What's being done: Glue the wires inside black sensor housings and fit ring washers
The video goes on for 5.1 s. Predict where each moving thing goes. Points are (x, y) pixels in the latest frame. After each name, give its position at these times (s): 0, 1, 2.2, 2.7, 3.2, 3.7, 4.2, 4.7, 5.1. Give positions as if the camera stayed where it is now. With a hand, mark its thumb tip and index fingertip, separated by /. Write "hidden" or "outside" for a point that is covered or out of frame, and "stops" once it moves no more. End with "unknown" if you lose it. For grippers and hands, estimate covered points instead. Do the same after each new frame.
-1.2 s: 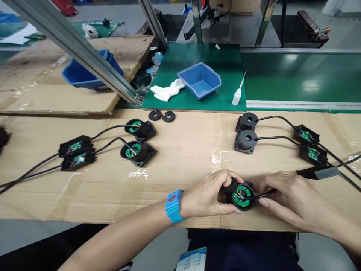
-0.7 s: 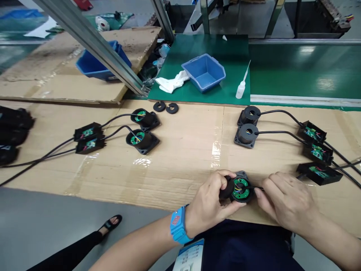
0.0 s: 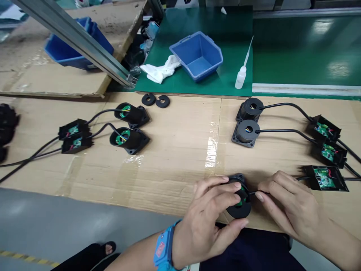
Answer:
black sensor housing with cable and circuit box: (239, 195) (237, 194) (236, 196) (241, 193) (245, 190) (238, 197) (241, 198) (239, 197) (233, 199)
left hand: (244, 220)/(239, 201) (244, 223)/(248, 192) (235, 192)/(246, 193) unknown
right hand: (260, 194)/(259, 197) (248, 207)/(250, 193) (247, 199)/(254, 189) (199, 159)/(204, 127) (230, 176)/(232, 159) (246, 201)/(252, 185) (247, 200)/(252, 190) (248, 196)/(252, 191) (249, 197)/(253, 194)

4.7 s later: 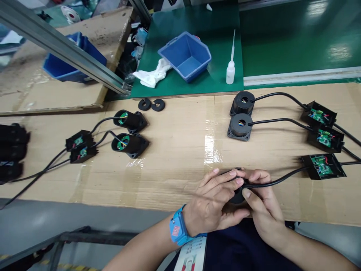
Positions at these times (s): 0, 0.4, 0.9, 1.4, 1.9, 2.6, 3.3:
black sensor housing with cable and circuit box: (237, 189) (231, 191) (233, 187) (243, 204) (262, 194) (263, 189) (254, 191)
black ring washer: (238, 190) (234, 189) (235, 188) (240, 187) (255, 175) (256, 172) (245, 174)
left hand: (251, 216)/(240, 191) (248, 213)/(220, 158) (242, 200)/(242, 180) (248, 219)/(251, 183) (276, 245)/(265, 178) (266, 218)/(250, 146) (247, 186)/(251, 181)
right hand: (246, 187)/(248, 182) (247, 188)/(250, 184) (246, 189)/(248, 185) (243, 236)/(250, 176) (254, 195)/(263, 172) (251, 201)/(260, 174) (250, 193)/(257, 176)

